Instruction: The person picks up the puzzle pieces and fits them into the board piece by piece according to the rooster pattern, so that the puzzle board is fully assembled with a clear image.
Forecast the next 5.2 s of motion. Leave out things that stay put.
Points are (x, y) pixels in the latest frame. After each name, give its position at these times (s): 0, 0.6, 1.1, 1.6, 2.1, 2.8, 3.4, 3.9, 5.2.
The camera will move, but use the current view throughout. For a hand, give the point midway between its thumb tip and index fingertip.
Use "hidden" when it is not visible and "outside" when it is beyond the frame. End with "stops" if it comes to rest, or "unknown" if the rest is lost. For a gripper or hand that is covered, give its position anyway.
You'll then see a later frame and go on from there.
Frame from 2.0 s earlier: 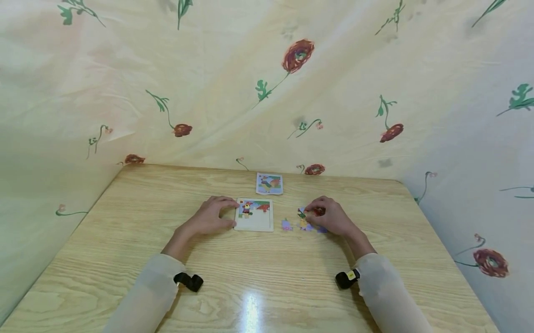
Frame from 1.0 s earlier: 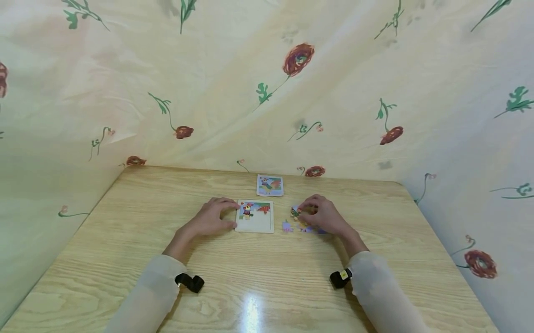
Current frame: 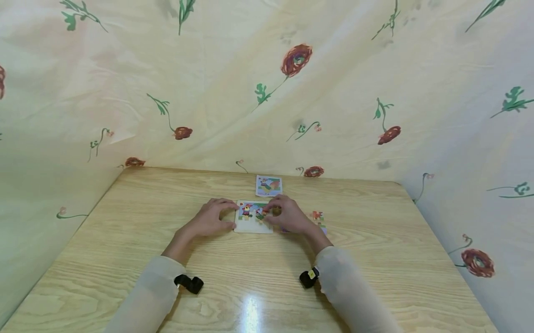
right hand: (272, 217) (265, 217) (265, 217) (265, 215) (261, 217) (261, 217) (266, 212) (301, 207) (331, 215)

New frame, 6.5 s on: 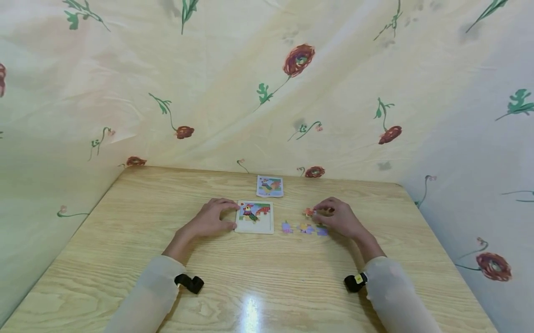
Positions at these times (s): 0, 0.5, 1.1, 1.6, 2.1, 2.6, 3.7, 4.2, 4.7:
orange and red puzzle piece: (309, 214) (290, 213) (270, 214) (264, 215) stops
right hand: (322, 214) (303, 214) (284, 215) (277, 217) stops

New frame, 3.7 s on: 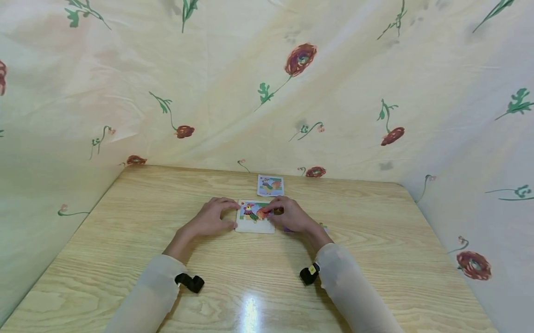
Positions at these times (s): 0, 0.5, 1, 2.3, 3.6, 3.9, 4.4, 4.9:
right hand: (274, 215) (273, 216) (273, 216) (273, 215) (301, 228) (301, 229) (300, 230) (295, 228)

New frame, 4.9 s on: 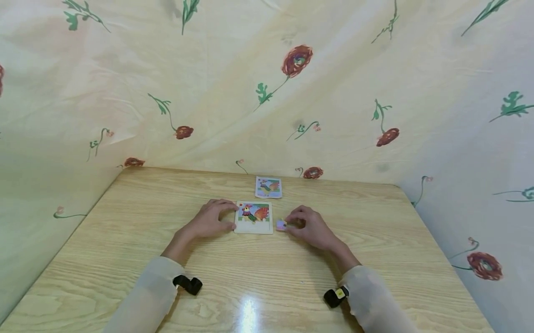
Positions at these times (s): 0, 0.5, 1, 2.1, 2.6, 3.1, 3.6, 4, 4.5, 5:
purple and pink puzzle piece: (281, 225) (265, 222) (251, 221) (244, 224) stops
right hand: (293, 227) (277, 223) (263, 222) (256, 224) (256, 224) (254, 224) stops

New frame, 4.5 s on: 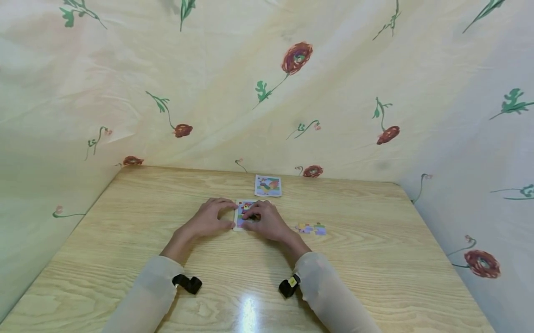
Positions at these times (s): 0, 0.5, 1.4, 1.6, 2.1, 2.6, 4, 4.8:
yellow and purple puzzle piece: (305, 228) (305, 228) (305, 228) (305, 228) (304, 230) (303, 230) (268, 223) (251, 223)
right hand: (251, 223) (250, 223) (283, 217) (299, 219) (319, 227) (317, 231) (281, 223) (264, 224)

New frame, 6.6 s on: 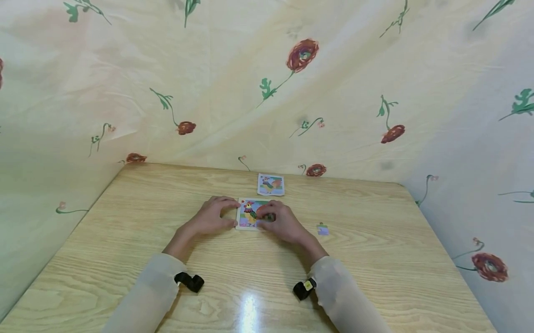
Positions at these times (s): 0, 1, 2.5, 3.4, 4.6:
purple puzzle piece with green tab: (323, 229) (323, 229) hidden (323, 229) (310, 226)
right hand: (265, 221) (262, 223) (313, 221) (334, 230) (321, 226)

